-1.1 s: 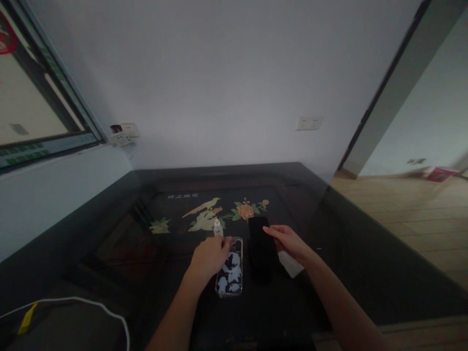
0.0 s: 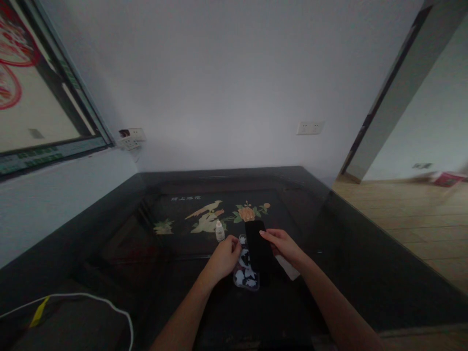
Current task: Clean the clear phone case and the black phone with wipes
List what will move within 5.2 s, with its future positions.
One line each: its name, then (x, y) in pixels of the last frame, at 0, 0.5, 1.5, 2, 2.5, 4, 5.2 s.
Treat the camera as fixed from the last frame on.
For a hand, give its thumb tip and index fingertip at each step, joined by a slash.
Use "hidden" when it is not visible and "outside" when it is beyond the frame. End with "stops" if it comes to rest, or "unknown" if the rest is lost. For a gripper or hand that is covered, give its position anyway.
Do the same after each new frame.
black phone: (259, 246) (256, 250) (254, 251) (252, 256) (252, 256) (253, 271) (255, 269)
clear patterned phone case: (246, 264) (253, 255) (253, 253) (252, 258) (251, 257) (253, 271) (254, 269)
left hand: (244, 243)/(241, 246) (246, 235)/(245, 241) (247, 235)/(245, 242) (239, 227)/(242, 237) (242, 231)/(244, 236) (248, 235)/(252, 242) (247, 234)/(250, 247)
right hand: (259, 232)/(262, 242) (256, 235)/(260, 245) (254, 239)/(261, 248) (251, 243)/(259, 250) (251, 244)/(259, 251) (255, 259)/(252, 268) (255, 259)/(250, 263)

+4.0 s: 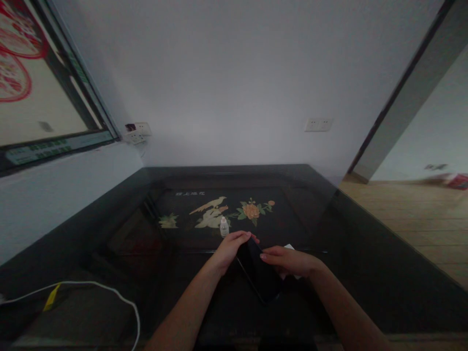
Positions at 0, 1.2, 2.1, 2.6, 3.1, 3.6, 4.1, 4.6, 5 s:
black phone: (258, 268) (259, 266) (256, 262) (257, 261) (256, 253) (255, 243) (255, 248) (256, 253) (255, 257)
clear patterned phone case: (258, 268) (259, 266) (256, 262) (257, 261) (256, 253) (255, 243) (255, 248) (256, 253) (255, 257)
left hand: (253, 232)/(257, 239) (252, 231)/(254, 244) (249, 227)/(252, 236) (249, 227)/(251, 235) (244, 224)/(244, 232) (258, 250)/(254, 245) (256, 278)/(250, 262) (255, 279)/(246, 265) (254, 284)/(244, 272)
right hand: (260, 257)/(256, 265) (260, 257)/(254, 260) (275, 286)/(253, 260) (271, 279)/(259, 270) (269, 272)/(256, 262) (267, 266)/(255, 251) (265, 272)/(255, 262) (262, 274)/(261, 267) (262, 276)/(268, 270)

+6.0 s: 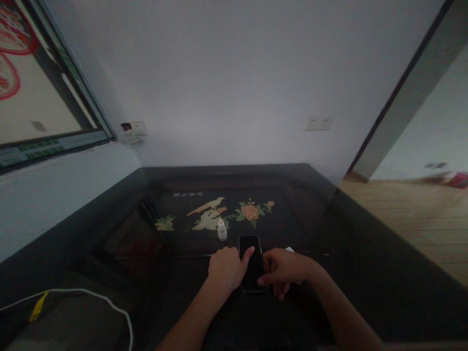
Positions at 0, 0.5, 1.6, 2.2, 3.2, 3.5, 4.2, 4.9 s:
white wipe: (292, 257) (292, 257) (285, 263) (272, 251) stops
left hand: (253, 247)/(237, 263) (252, 248)/(236, 262) (245, 240)/(235, 257) (233, 223)/(227, 237) (225, 238)/(222, 233) (225, 238)/(222, 232) (228, 231)/(224, 226) (224, 232)/(217, 226)
right hand: (258, 284)/(265, 275) (259, 286)/(266, 275) (276, 251)/(280, 250) (263, 230)/(268, 235) stops

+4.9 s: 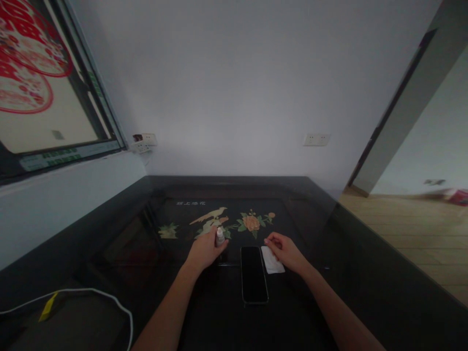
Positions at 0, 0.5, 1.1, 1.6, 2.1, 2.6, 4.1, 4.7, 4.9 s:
black phone: (254, 274) (254, 274) (254, 274) (253, 273) (244, 260) (249, 260) stops
clear patterned phone case: (254, 275) (254, 275) (254, 275) (253, 274) (244, 261) (249, 260) stops
left hand: (226, 241)/(219, 235) (228, 233)/(216, 225) (270, 270)/(243, 242) (264, 267)/(245, 243) (254, 252)/(245, 233) (252, 247)/(244, 230) (240, 237)/(243, 229) (236, 235)/(242, 233) (236, 235)/(241, 234)
right hand: (265, 241)/(267, 247) (264, 240)/(267, 247) (263, 241)/(266, 247) (262, 241)/(265, 247) (261, 238)/(255, 248) (255, 245)/(257, 255) (257, 248)/(256, 252) stops

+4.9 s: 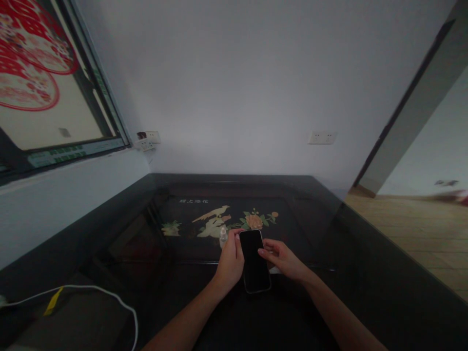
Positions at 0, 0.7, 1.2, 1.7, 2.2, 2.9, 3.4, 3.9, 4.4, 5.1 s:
black phone: (254, 261) (256, 262) (256, 261) (255, 254) (257, 253) (258, 257) (267, 269) (274, 269) stops
clear patterned phone case: (254, 261) (256, 262) (256, 261) (255, 254) (256, 253) (257, 257) (266, 270) (269, 273) (266, 270) (266, 269)
left hand: (239, 235)/(245, 234) (239, 235)/(245, 235) (242, 235)/(248, 235) (244, 236)/(247, 233) (249, 241)/(251, 237) (262, 261)/(263, 236) (274, 278)/(272, 249) (279, 282)/(279, 249) (281, 278)/(273, 247) (281, 279)/(271, 250)
right hand: (259, 251)/(256, 253) (260, 252)/(261, 256) (261, 250)/(255, 250) (262, 242)/(264, 237) (254, 257)/(258, 235) (261, 253)/(257, 239) (275, 276)/(267, 253) (276, 271)/(269, 274) (279, 263)/(268, 262) (278, 264)/(267, 262)

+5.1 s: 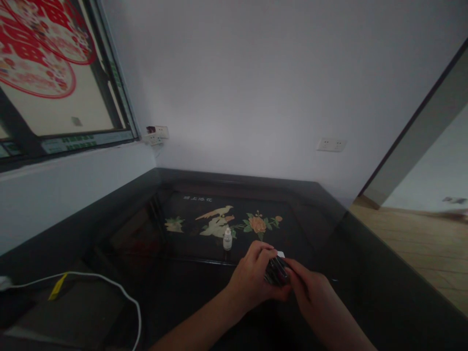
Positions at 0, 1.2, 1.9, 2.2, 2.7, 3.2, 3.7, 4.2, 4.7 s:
black phone: (279, 271) (282, 268) (281, 264) (285, 270) (282, 267) (280, 269) (281, 270) (283, 283) (284, 288)
clear patterned phone case: (272, 274) (271, 267) (260, 283) (262, 283) (254, 282) (252, 286) (262, 271) stops
left hand: (287, 285)/(279, 255) (273, 272)/(270, 251) (249, 241)/(252, 251) (254, 251)/(254, 247) (256, 250)/(252, 244) (256, 263)/(259, 253) (273, 272)/(272, 246) (287, 344)/(280, 244) (291, 343)/(295, 259)
right hand: (286, 270)/(273, 266) (292, 255)/(284, 254) (287, 231)/(281, 235) (284, 233)/(280, 241) (282, 233)/(281, 242) (280, 234)/(279, 242) (281, 235)/(277, 244) (274, 243)/(273, 260) unknown

